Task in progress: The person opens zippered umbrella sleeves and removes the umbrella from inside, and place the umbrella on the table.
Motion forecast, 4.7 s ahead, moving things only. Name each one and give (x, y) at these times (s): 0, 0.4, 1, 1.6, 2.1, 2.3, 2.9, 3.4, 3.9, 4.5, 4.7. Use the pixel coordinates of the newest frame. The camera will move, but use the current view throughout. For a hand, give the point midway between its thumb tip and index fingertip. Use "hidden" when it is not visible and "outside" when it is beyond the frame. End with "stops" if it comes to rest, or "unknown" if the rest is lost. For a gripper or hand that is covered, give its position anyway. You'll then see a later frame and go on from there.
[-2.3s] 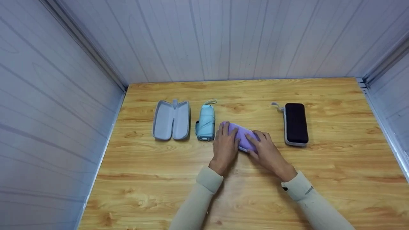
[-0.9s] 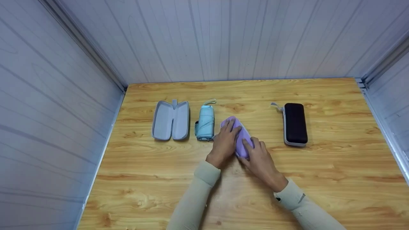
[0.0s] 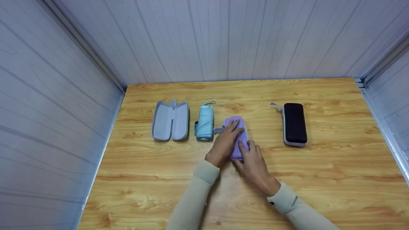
purple zippered umbrella case: (238, 138) (236, 138) (238, 137) (237, 137) (238, 135) (239, 134) (238, 130) (237, 129) stops
left hand: (238, 132) (238, 133) (245, 145) (246, 145) (244, 141) (243, 138) (236, 134) (228, 130) (222, 130) stops
right hand: (234, 149) (239, 149) (249, 143) (249, 143) (251, 142) (252, 140) (254, 136) (256, 134) (258, 132) (258, 128) (250, 125)

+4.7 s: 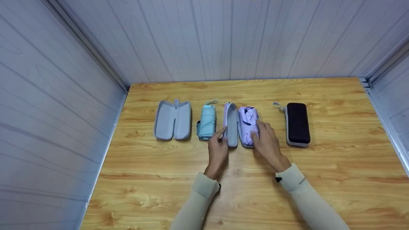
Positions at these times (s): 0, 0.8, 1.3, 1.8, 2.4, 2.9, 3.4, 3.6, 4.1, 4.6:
purple zippered umbrella case: (240, 127) (239, 126) (240, 126) (240, 126) (239, 126) (238, 125) (238, 124) (237, 123) (234, 120) (234, 119)
folded purple umbrella: (249, 126) (249, 126) (250, 126) (249, 125) (250, 124) (255, 117) (262, 112) (265, 113) (266, 117) (264, 120)
left hand: (224, 130) (225, 131) (225, 131) (226, 131) (224, 130) (221, 129) (220, 128) (218, 127) stops
right hand: (252, 125) (243, 128) (245, 126) (245, 126) (249, 125) (256, 120) (263, 117) (265, 116) (265, 119) (261, 122)

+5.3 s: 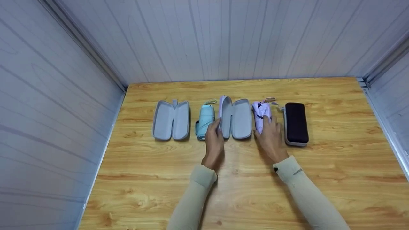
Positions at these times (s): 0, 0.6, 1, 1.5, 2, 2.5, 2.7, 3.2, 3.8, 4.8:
black zippered umbrella case: (296, 123) (296, 123) (296, 123) (296, 123) (296, 123) (296, 123) (296, 123) (295, 125) (293, 129) (295, 134)
left hand: (217, 122) (230, 123) (250, 130) (274, 138) (288, 141) (296, 144) (297, 145) (297, 145) (296, 148) (293, 149)
right hand: (258, 122) (265, 118) (278, 113) (293, 111) (301, 112) (307, 113) (308, 113) (310, 113) (308, 112) (303, 113)

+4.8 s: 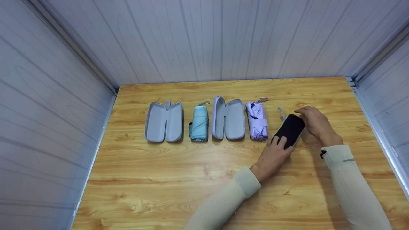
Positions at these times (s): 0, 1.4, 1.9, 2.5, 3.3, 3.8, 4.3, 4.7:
black zippered umbrella case: (288, 134) (291, 138) stops
right hand: (296, 113) (293, 120) (295, 122) (298, 125) (299, 125) (300, 123) (304, 126) (305, 128)

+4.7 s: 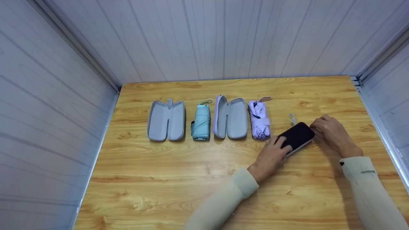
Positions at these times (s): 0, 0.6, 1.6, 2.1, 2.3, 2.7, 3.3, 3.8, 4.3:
right hand: (308, 128) (311, 129) (311, 130) (313, 134) (313, 134) (310, 135) (307, 137) stops

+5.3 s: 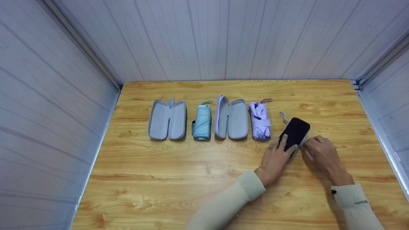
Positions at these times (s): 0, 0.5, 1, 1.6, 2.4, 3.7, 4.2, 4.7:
left hand: (287, 149) (288, 147) (292, 146) (294, 146) (295, 149) (298, 148) (303, 153) (304, 154)
right hand: (301, 145) (299, 148) (297, 151) (297, 155) (307, 156) (304, 161) (310, 163) (316, 165)

